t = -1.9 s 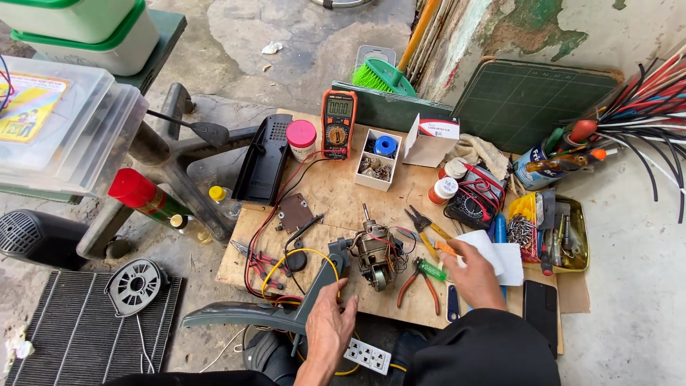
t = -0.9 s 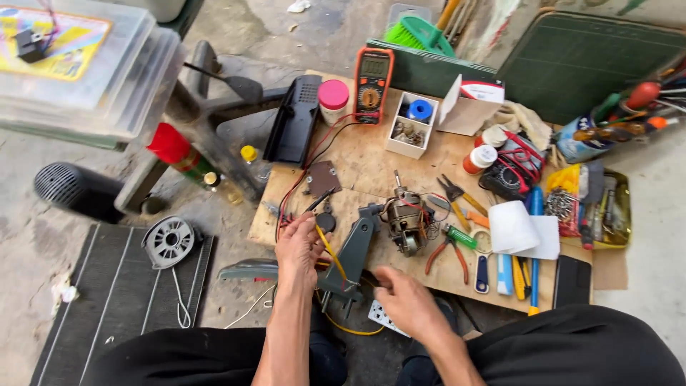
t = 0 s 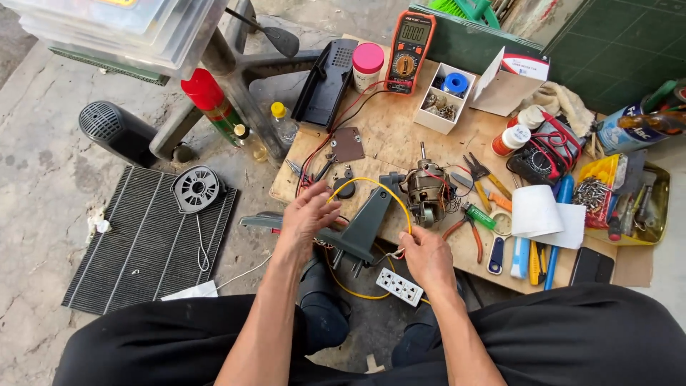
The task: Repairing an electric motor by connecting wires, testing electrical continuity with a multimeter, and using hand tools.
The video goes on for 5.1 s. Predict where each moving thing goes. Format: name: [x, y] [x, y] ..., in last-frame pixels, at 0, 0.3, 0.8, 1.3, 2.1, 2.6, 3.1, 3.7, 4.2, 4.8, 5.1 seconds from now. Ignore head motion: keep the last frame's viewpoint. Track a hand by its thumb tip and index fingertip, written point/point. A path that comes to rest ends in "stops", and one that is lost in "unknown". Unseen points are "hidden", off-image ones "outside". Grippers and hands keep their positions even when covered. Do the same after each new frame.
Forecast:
yellow power cord with white plug: [394, 196] [382, 193] [372, 177] [378, 197] [328, 308] [355, 323] [402, 273] [384, 266] [400, 259] [391, 261] [390, 264]
thin white pull cord: [240, 276] [240, 276] [240, 276] [240, 276] [230, 275] [230, 285] [262, 262] [270, 256] [269, 254] [270, 255] [273, 249]
left hand: [327, 194]/[322, 183] [256, 194]/[251, 187] [248, 199]/[242, 192] [13, 198]/[20, 156] [282, 258]/[279, 242] [279, 249]/[281, 247] [296, 270]/[299, 268] [295, 269]/[298, 268] [293, 265]/[297, 265] [286, 262]/[290, 260] [249, 212]/[231, 197]
right hand: [402, 238]/[401, 240] [401, 234]/[397, 241] [392, 230]/[391, 228] [397, 221]/[405, 201] [360, 334]/[363, 336] [383, 342]/[380, 337] [418, 289]/[417, 290] [385, 287]/[400, 273] [408, 276]/[417, 272] [405, 282]/[408, 274] [405, 284]/[407, 279]

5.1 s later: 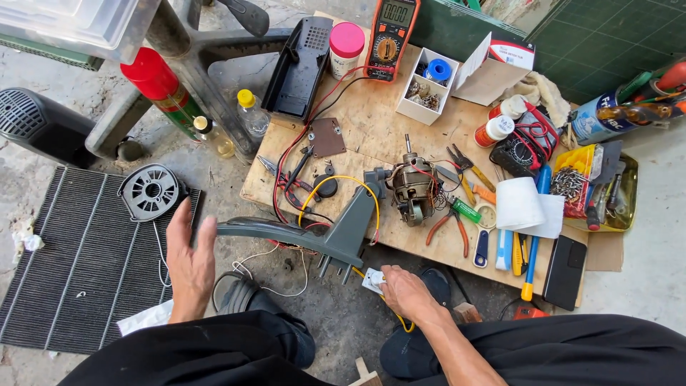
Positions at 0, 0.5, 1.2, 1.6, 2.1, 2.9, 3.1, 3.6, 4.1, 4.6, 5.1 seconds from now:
yellow power cord with white plug: [378, 280] [370, 272] [369, 267] [368, 268] [368, 267] [372, 264] [371, 266] [372, 267] [374, 268] stops
thin white pull cord: [244, 261] [244, 261] [244, 261] [244, 261] [244, 261] [244, 261] [183, 295] [194, 297] [198, 292] [186, 299] [207, 240]
left hand: [211, 223]/[187, 204] [237, 217]/[221, 202] [235, 217]/[218, 203] [233, 219]/[217, 206] [233, 218]/[216, 203] [194, 229]/[195, 226] [240, 261]/[238, 256] [272, 264]/[268, 248] [275, 260]/[272, 246] [240, 251]/[238, 251] [219, 240]/[206, 235]
right hand: [385, 286]/[388, 280] [376, 278]/[378, 275] [376, 280]/[379, 272] [374, 280]/[378, 271] [375, 281]/[377, 268] [376, 275]/[380, 264] [375, 276]/[381, 266] [377, 279]/[380, 267] [377, 280]/[382, 267] stops

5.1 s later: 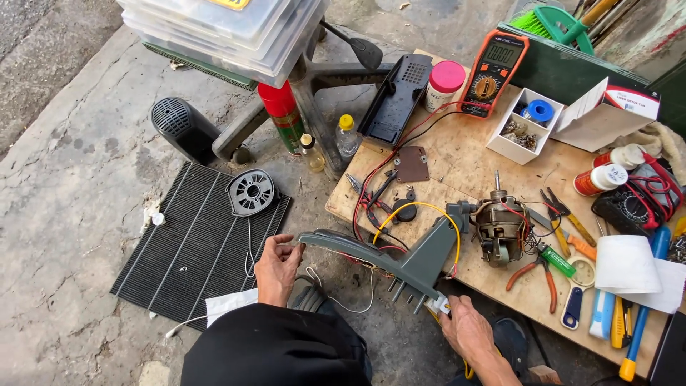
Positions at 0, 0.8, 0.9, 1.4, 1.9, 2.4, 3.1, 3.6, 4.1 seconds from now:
left hand: [303, 247]/[291, 239] [290, 246]/[294, 236] [290, 246]/[294, 236] [292, 244]/[295, 240] [292, 242]/[294, 240] [283, 239]/[286, 236] [282, 241]/[283, 240] [284, 244]/[287, 243] [279, 239]/[281, 239]

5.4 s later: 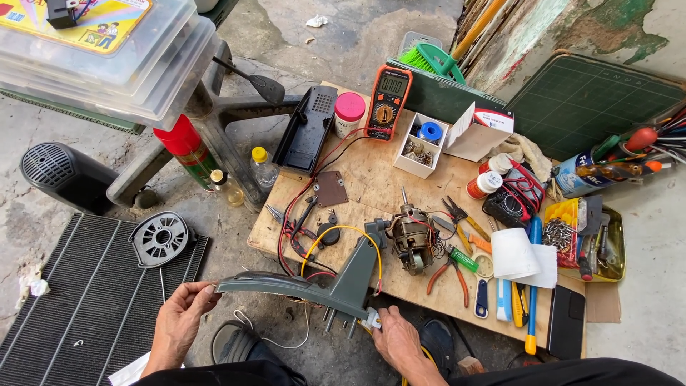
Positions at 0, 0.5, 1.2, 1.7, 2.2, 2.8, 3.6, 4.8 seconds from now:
left hand: [209, 291]/[213, 288] [207, 290]/[213, 289] [191, 288]/[197, 288] [203, 289]/[207, 290] [211, 294]/[214, 292] [203, 290]/[209, 291] [192, 286]/[197, 287] [210, 292]/[212, 291]

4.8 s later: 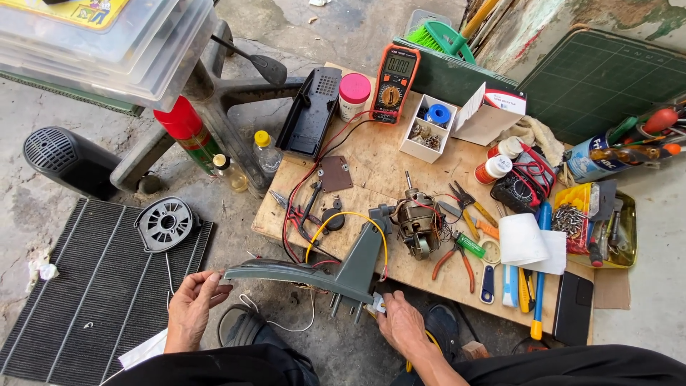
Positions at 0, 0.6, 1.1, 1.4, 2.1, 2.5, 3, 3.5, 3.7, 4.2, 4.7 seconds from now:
thin white pull cord: [221, 276] [223, 270] [219, 249] [229, 230] [253, 224] [255, 225] [250, 231] stops
left hand: [214, 277]/[217, 276] [218, 273]/[220, 275] [227, 203]/[228, 202] [254, 173]/[255, 172] [309, 307]/[303, 292] [291, 304]/[295, 307] [239, 294]/[242, 293] [228, 277]/[229, 276] stops

